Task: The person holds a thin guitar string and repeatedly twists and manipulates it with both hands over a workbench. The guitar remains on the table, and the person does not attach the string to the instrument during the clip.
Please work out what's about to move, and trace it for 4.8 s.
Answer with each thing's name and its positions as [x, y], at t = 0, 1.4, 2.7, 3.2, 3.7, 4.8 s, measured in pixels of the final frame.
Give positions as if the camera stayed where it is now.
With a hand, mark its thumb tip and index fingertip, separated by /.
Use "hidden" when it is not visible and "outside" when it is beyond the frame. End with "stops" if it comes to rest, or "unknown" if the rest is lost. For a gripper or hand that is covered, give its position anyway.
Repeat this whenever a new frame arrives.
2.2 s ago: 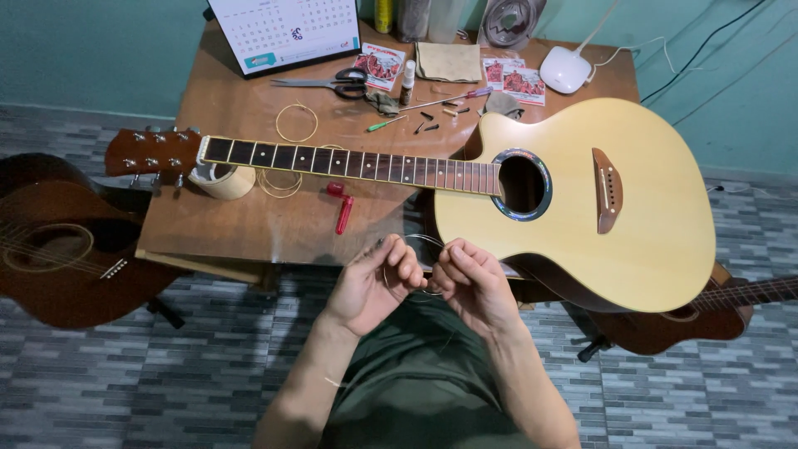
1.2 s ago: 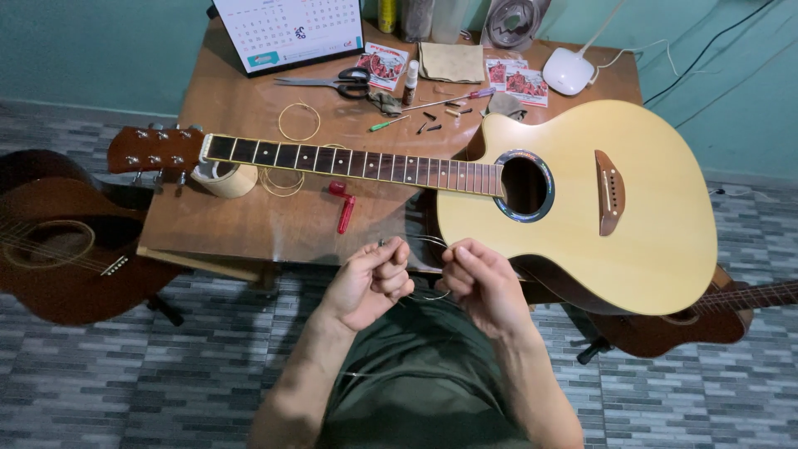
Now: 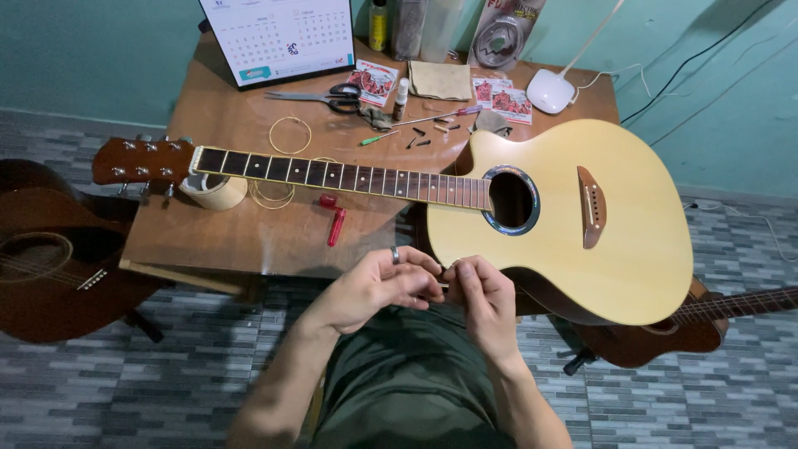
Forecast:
thin metal guitar string: [430, 289] [427, 281] [420, 285] [421, 284] [420, 271] [430, 276]
left hand: [427, 279]/[438, 271] [416, 248]/[430, 255] [404, 240]/[416, 245] [408, 241]/[419, 247] [395, 235]/[404, 240] [428, 237]/[436, 249]
right hand: [466, 262]/[444, 277] [463, 259]/[442, 265] [464, 263]/[464, 253] [454, 256]/[441, 252] [496, 258]/[490, 263] [446, 259]/[436, 262]

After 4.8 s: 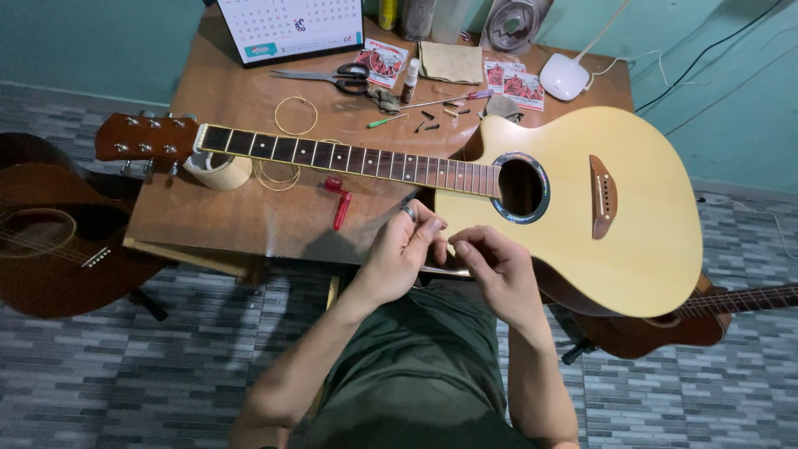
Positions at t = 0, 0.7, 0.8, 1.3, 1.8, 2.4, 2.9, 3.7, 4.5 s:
thin metal guitar string: [439, 259] [440, 268] [436, 269] [427, 275] [431, 256] [442, 270] [442, 252] [437, 273] [440, 278]
left hand: [438, 219]/[446, 232] [414, 220]/[391, 192] [439, 264]/[428, 193] [448, 255]/[435, 263] [421, 209]/[399, 248] [430, 248]/[435, 268] [448, 255]/[426, 182] [444, 274]/[448, 254] [406, 256]/[449, 270]
right hand: [456, 243]/[446, 245] [463, 244]/[454, 248] [453, 255]/[451, 258] [448, 249]/[444, 256] [466, 246]/[458, 251] [470, 250]/[461, 258] [469, 245]/[459, 248] [462, 257]/[451, 263] [471, 253]/[467, 259]

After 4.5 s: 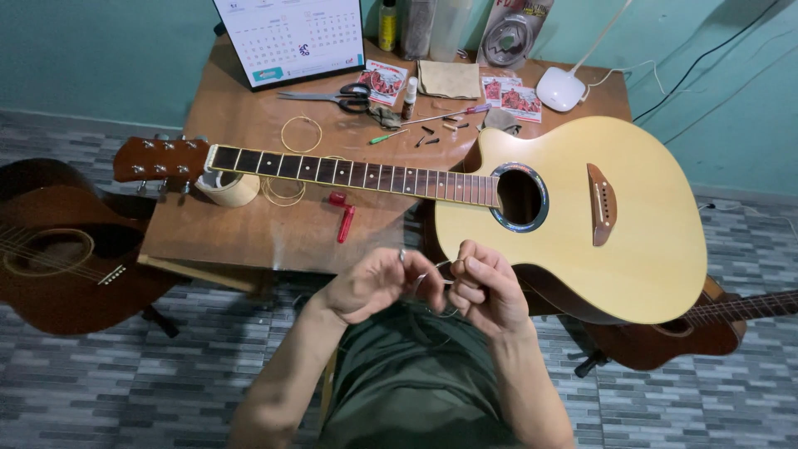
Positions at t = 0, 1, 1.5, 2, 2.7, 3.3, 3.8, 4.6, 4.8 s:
thin metal guitar string: [438, 287] [440, 272] [442, 273] [425, 257] [424, 255] [412, 245] [413, 249] [418, 269] [415, 264]
left hand: [402, 265]/[446, 279] [406, 262]/[409, 262] [415, 296]/[424, 274] [393, 240]/[394, 242] [404, 243]/[401, 236] [397, 249]/[416, 244] [355, 213]/[372, 201] [407, 234]/[391, 258] [398, 225]/[391, 249]
right hand: [468, 262]/[465, 268] [475, 253]/[470, 258] [467, 248]/[461, 248] [459, 242]/[448, 241] [464, 237]/[454, 238] [434, 237]/[422, 240] [438, 242]/[426, 227] [432, 247]/[421, 252] [435, 243]/[423, 235]

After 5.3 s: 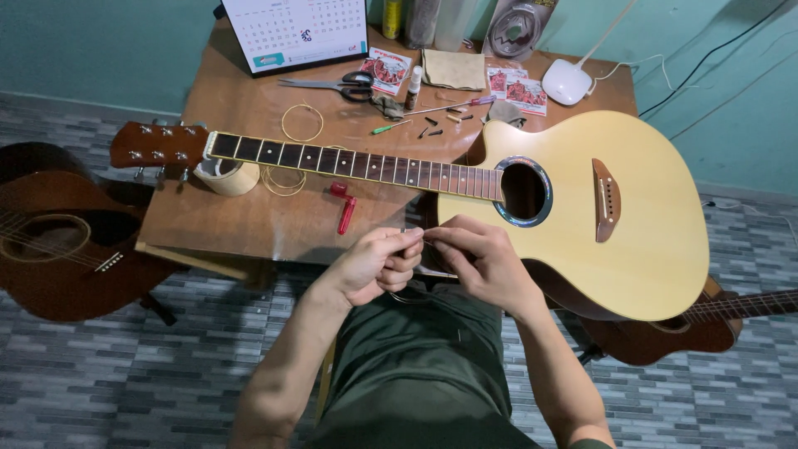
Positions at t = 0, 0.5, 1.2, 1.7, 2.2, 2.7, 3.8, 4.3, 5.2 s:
thin metal guitar string: [419, 264] [413, 241] [408, 229] [417, 247] [413, 272] [419, 272] [421, 268] [420, 258] [434, 264]
left hand: [420, 231]/[411, 252] [388, 216]/[369, 237] [375, 217]/[367, 246] [392, 223]/[372, 253] [413, 275]/[378, 303] [398, 253]/[395, 206] [416, 254]/[432, 246] [414, 235]/[425, 237] [428, 236]/[438, 240]
right hand: [437, 239]/[423, 234] [462, 231]/[453, 224] [435, 237]/[426, 228] [453, 254]/[495, 174] [421, 294]/[413, 269] [442, 256]/[437, 255] [437, 251]/[429, 245] [436, 235]/[427, 235] [445, 245]/[433, 242]

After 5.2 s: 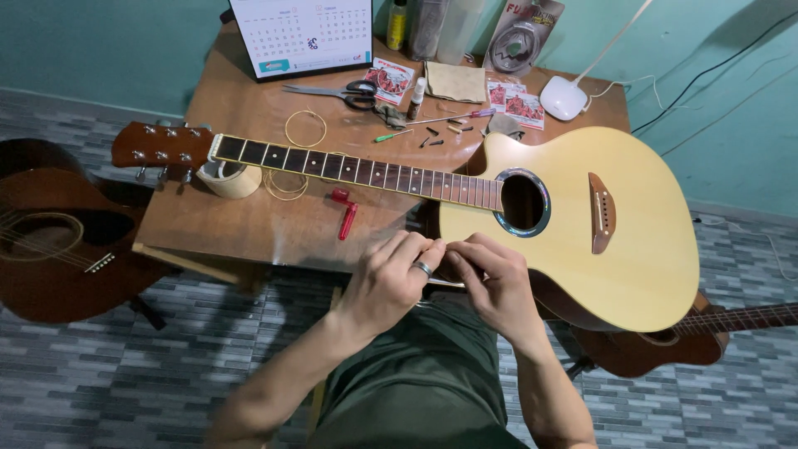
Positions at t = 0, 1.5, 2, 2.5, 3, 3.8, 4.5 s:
left hand: [434, 244]/[443, 248] [421, 250]/[425, 250] [419, 241]/[421, 237] [422, 243]/[427, 244] [432, 257]/[437, 254] [435, 255]/[440, 262] [429, 249]/[437, 254]
right hand: [450, 254]/[438, 251] [472, 255]/[466, 246] [463, 268]/[481, 257] [448, 263]/[443, 256] [477, 252]/[462, 256] [472, 267]/[455, 264] [486, 264]/[476, 243]

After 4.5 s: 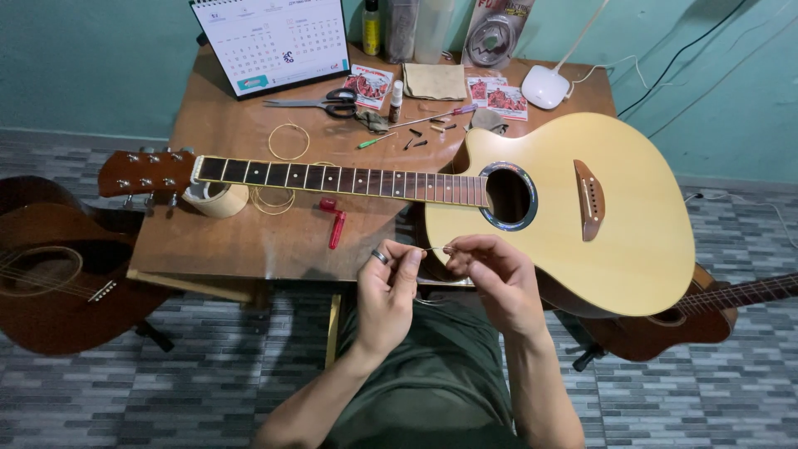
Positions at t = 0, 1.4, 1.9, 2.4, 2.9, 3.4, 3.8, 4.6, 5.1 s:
thin metal guitar string: [435, 273] [434, 300] [441, 298] [435, 263] [439, 280] [442, 313] [436, 319] [431, 295] [431, 296]
left hand: [413, 254]/[422, 257] [432, 291]/[435, 294] [447, 283]/[448, 282] [401, 250]/[407, 248] [433, 291]/[421, 274] [448, 313]/[446, 286] [435, 286]/[444, 287] [414, 269]/[417, 268] [413, 275]/[416, 268]
right hand: [470, 263]/[460, 243] [451, 294]/[444, 296] [453, 291]/[450, 281] [455, 285]/[470, 253] [464, 277]/[471, 266] [458, 289]/[464, 276] [461, 297]/[456, 285] [463, 288]/[456, 276] [452, 289]/[448, 277]

